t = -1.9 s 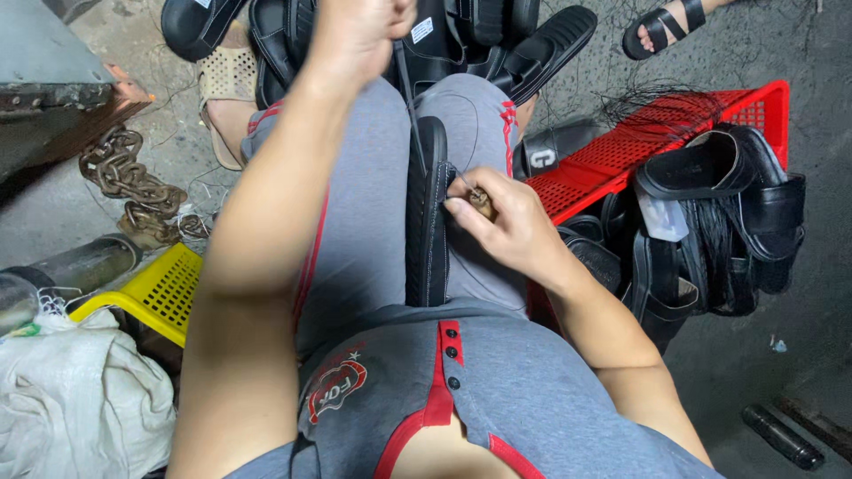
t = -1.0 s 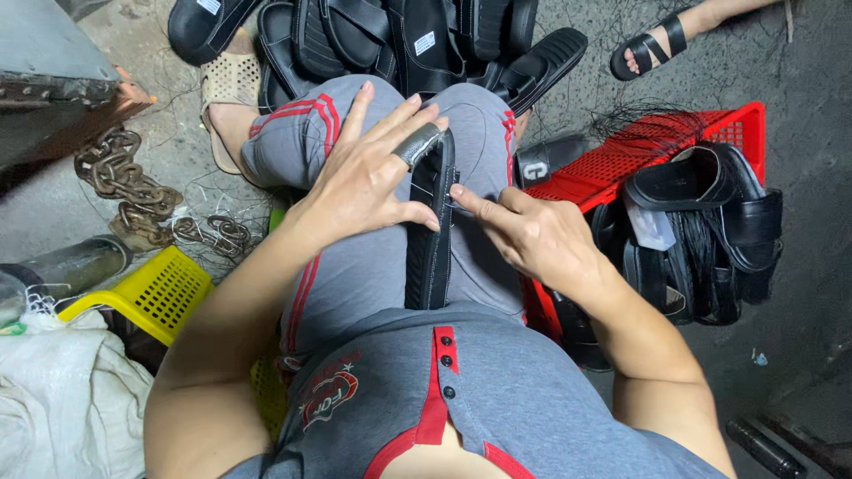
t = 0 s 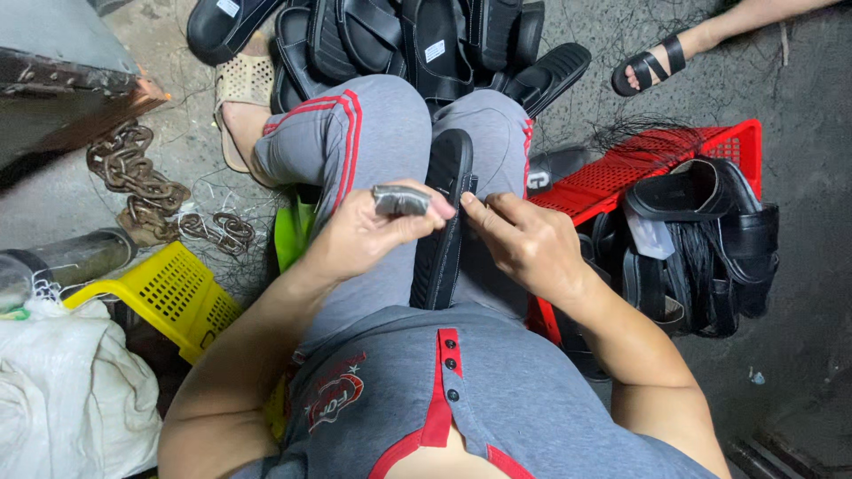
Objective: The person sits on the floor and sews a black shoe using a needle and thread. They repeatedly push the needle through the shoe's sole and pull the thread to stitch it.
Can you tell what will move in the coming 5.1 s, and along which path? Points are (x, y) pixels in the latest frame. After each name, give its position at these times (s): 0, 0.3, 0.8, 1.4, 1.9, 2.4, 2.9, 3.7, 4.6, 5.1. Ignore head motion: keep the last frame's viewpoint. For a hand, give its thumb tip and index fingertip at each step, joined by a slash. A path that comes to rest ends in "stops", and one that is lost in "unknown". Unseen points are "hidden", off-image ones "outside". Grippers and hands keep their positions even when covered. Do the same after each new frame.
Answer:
wooden-handled needle awl: (479, 216) (479, 209) (502, 235) (490, 238) (591, 259) (493, 233) (515, 169) (483, 200) (479, 196) (485, 205)
thin sewing thread: (445, 202) (440, 190) (445, 173) (462, 220) (434, 186) (459, 194) (441, 136) (441, 180) (441, 180) (449, 186)
left hand: (440, 222)/(445, 208) (439, 195)/(431, 196) (423, 165)/(403, 177) (445, 233)/(418, 241) (410, 226)/(368, 238) (438, 122)/(452, 159) (451, 1)/(448, 24) (446, 225)/(455, 124) (442, 209)/(418, 173) (443, 204)/(445, 202)
right hand: (478, 216)/(463, 204) (482, 213)/(465, 198) (520, 249)/(493, 219) (488, 246)/(478, 228) (621, 244)/(604, 232) (473, 239)/(471, 231) (491, 178)/(487, 165) (495, 216)/(473, 182) (481, 206)/(466, 184) (491, 207)/(470, 191)

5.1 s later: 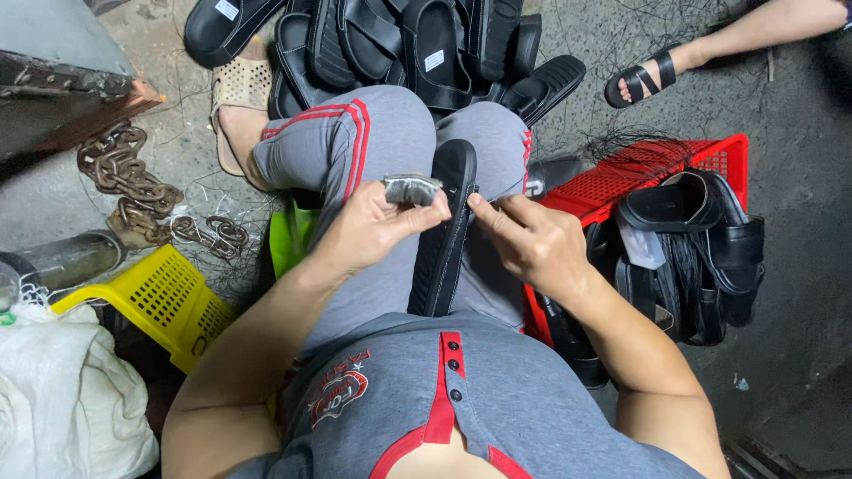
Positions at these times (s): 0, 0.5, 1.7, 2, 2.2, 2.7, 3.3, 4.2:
wooden-handled needle awl: (485, 216) (476, 202) (524, 219) (514, 235) (513, 230) (495, 236) (494, 239) (504, 220)
thin sewing thread: (449, 196) (443, 193) (468, 196) (464, 198) (479, 199) (467, 209) (474, 216) (469, 198)
left hand: (444, 214)/(445, 212) (432, 203)/(435, 203) (424, 179)/(416, 189) (425, 169)/(389, 188) (477, 206)/(444, 216) (453, 217)/(428, 227) (446, 236)/(423, 240) (427, 186)/(439, 195)
right hand: (490, 217)/(470, 201) (489, 207)/(463, 192) (541, 238)/(512, 208) (508, 241)/(490, 218) (506, 232)/(494, 213) (486, 237)/(480, 217) (484, 241)/(477, 225) (490, 222)/(493, 201)

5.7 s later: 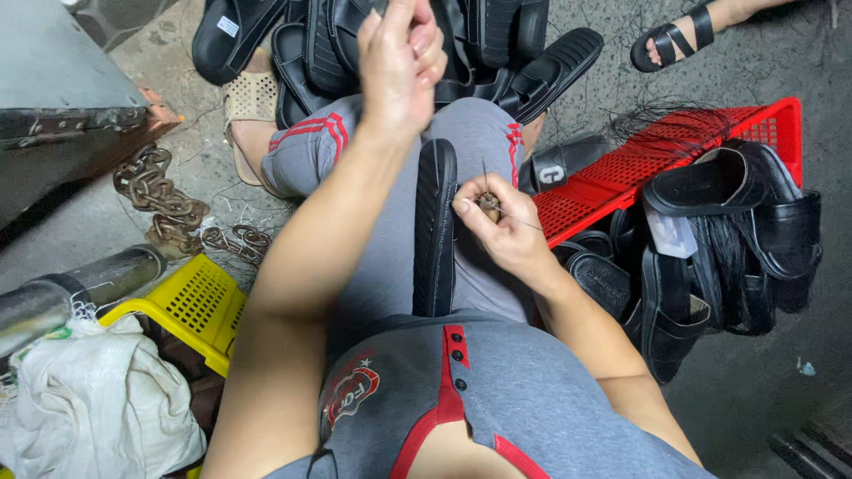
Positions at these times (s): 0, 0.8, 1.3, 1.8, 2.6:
wooden-handled needle awl: (489, 202) (475, 211) (474, 199) (469, 192) (475, 198)
thin sewing thread: (429, 144) (519, 225) (557, 209) (537, 204) (431, 194)
left hand: outside/(422, 25) (438, 234)/(444, 135) (454, 227)/(452, 134) (455, 223)/(442, 137) (430, 200)/(425, 198)
right hand: (459, 206)/(463, 202) (482, 224)/(460, 192) (493, 208)/(464, 192) (467, 203)/(454, 186) (486, 205)/(459, 194)

